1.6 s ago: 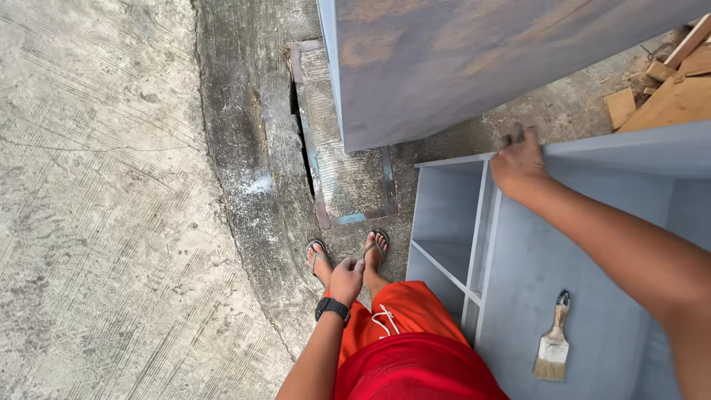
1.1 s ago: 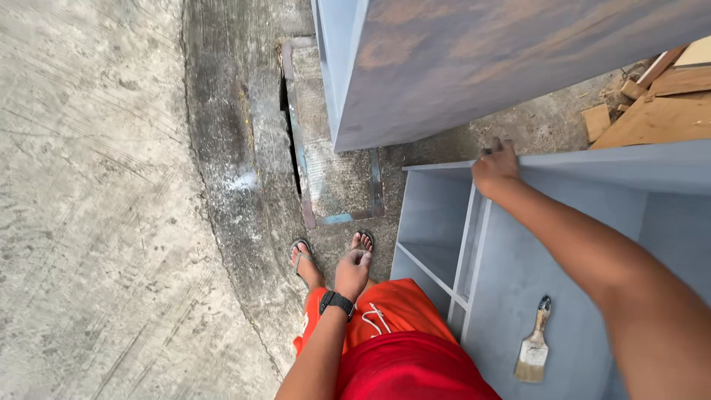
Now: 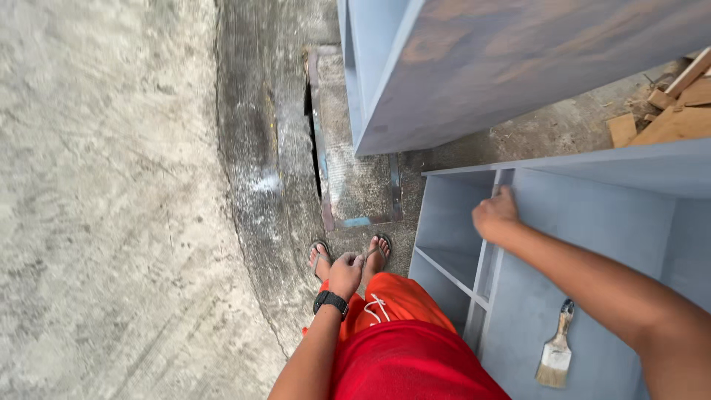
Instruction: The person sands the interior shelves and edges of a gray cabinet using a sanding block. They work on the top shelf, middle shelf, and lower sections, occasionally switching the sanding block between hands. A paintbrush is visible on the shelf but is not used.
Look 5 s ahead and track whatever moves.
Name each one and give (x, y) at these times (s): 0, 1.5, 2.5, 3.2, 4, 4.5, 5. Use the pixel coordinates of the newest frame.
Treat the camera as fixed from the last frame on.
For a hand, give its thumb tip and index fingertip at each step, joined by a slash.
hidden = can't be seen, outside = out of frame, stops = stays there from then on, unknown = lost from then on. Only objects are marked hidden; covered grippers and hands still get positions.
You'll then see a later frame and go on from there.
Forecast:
gray sandpaper piece: hidden (475, 258) (476, 278) (481, 252) (490, 235) (491, 204) (497, 198)
left hand: (362, 256)/(361, 259) (471, 243)/(467, 240) (405, 215)/(400, 214) (356, 200)/(354, 202) (351, 197)/(349, 199) (350, 201)/(347, 201) (331, 208)/(325, 212)
right hand: (484, 215)/(488, 226) (501, 256)/(471, 246) (471, 269)/(484, 280) (474, 244)/(491, 251) (477, 232)/(498, 223) (477, 212)/(498, 196) (481, 211)/(508, 192)

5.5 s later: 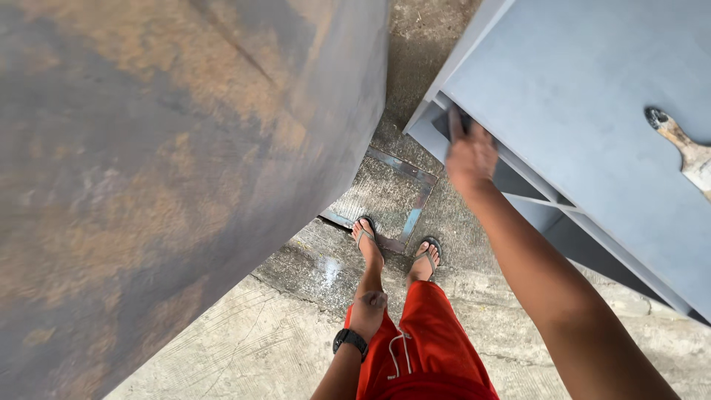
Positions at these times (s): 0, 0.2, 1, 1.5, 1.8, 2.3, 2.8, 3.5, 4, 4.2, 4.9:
gray sandpaper piece: (451, 122) (444, 112) (439, 109) (442, 108) (439, 108) (453, 118) (457, 121) (456, 132) (474, 136) (444, 118) (477, 139)
left hand: (382, 297)/(386, 304) (387, 302)/(390, 307) (394, 311)/(398, 316) (393, 311)/(396, 312) (396, 308)/(395, 321) (397, 307)/(400, 306) (404, 302)/(407, 305) (408, 283)/(407, 286) (381, 285)/(378, 287) (364, 293)/(362, 300) (364, 293)/(366, 297)
right hand: (462, 147)/(455, 106) (451, 135)/(451, 97) (438, 133)/(443, 97) (446, 130)/(445, 96) (443, 125)/(445, 96) (460, 141)/(451, 102) (454, 145)/(458, 114) (461, 155)/(461, 123) (475, 159)/(481, 129) (449, 140)/(449, 109) (475, 162)/(486, 130)

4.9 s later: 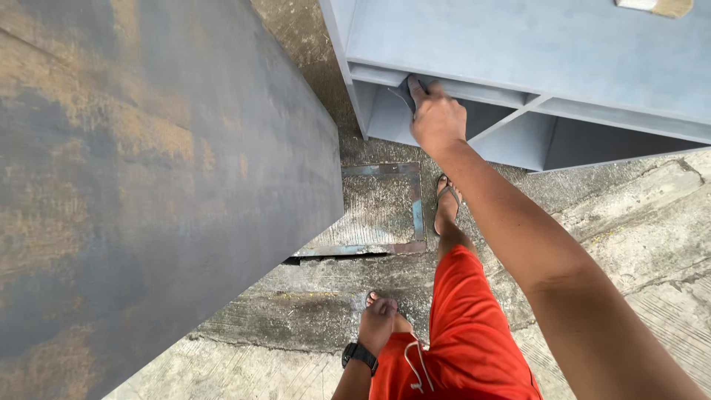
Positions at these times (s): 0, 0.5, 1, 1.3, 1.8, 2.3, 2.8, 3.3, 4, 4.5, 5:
gray sandpaper piece: (409, 91) (409, 93) (412, 94) (516, 108) (486, 105) (505, 106) stops
left hand: (393, 304)/(398, 306) (392, 308)/(399, 309) (394, 302)/(402, 304) (395, 301)/(396, 290) (391, 304)/(394, 304) (375, 311)/(381, 315) (375, 308)/(378, 309) (377, 309)/(382, 309) (373, 315)/(376, 322) (367, 318)/(362, 333) (372, 298)/(376, 306)
right hand: (419, 113)/(412, 78) (417, 114)/(409, 77) (430, 116)/(412, 81) (513, 122)/(515, 98) (473, 115)/(502, 93) (507, 130)/(512, 111) (496, 134)/(514, 115) (507, 127)/(510, 108) (509, 123)/(516, 113) (486, 113)/(508, 121) (519, 131)/(507, 101)

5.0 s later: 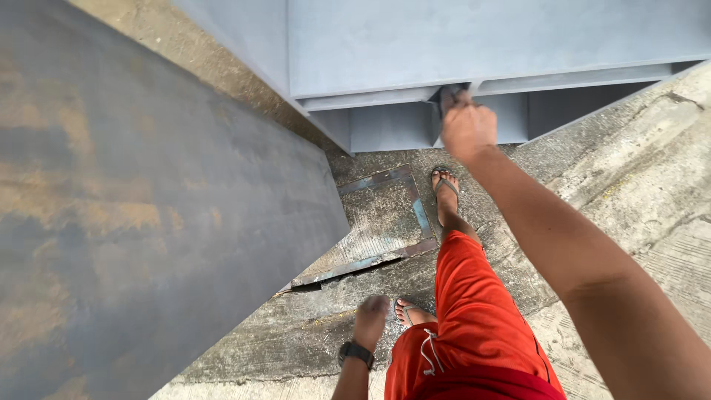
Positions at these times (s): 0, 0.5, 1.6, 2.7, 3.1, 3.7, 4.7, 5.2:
gray sandpaper piece: (449, 98) (498, 104) (599, 88) (468, 112) (474, 107) (472, 114) (373, 218) (433, 198)
left hand: (379, 305)/(384, 313) (358, 87)/(330, 74) (398, 80)/(352, 91) (397, 78)/(358, 87) (401, 74)/(366, 73) (403, 80)/(352, 69) (374, 373)/(368, 378) (437, 211)/(433, 211)
right hand: (463, 119)/(446, 94) (496, 117)/(489, 95) (611, 101)/(591, 75) (460, 121)/(456, 104) (470, 123)/(466, 111) (468, 132)/(473, 93) (370, 220)/(369, 215) (432, 203)/(430, 190)

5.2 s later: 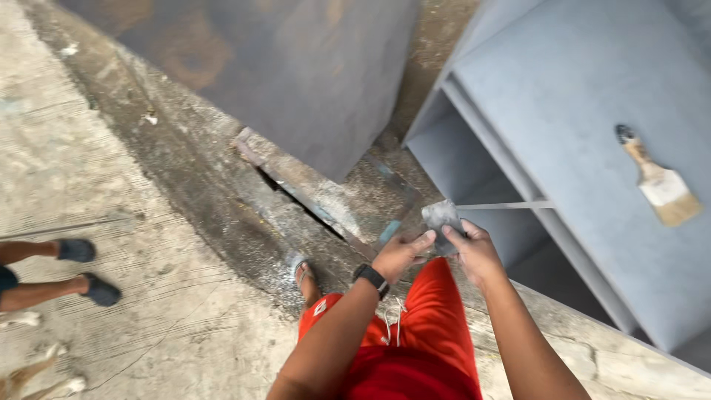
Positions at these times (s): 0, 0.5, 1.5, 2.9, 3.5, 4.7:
gray sandpaper piece: (442, 224) (433, 255) (457, 231) (517, 197) stops
left hand: (440, 231)/(430, 232) (436, 256)/(435, 252) (470, 236)/(460, 229) (509, 212)/(519, 194) (503, 210)/(519, 198) (505, 214)/(522, 204)
right hand: (438, 226)/(444, 219) (433, 266)/(439, 251) (588, 218)/(585, 219) (608, 184)/(619, 180) stops

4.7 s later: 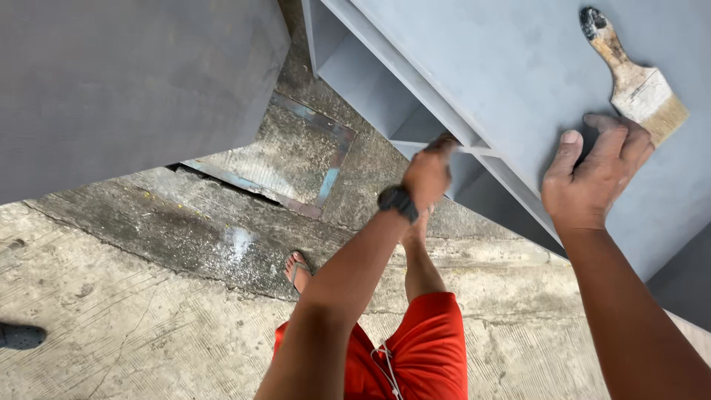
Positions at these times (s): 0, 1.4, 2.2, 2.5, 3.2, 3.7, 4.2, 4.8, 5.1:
gray sandpaper piece: (447, 141) (287, 268) hidden hidden (271, 365) (280, 352) (332, 342) (308, 326) (299, 368)
left hand: (443, 165)/(461, 148) (287, 273)/(290, 285) unknown
right hand: (575, 131)/(586, 123) (577, 132)/(581, 114) (375, 309)/(363, 310) (349, 336)/(344, 321) (285, 353)/(292, 326) (293, 358)/(294, 363) (353, 351)/(350, 350) (330, 332)/(333, 327) (295, 369)/(291, 347)

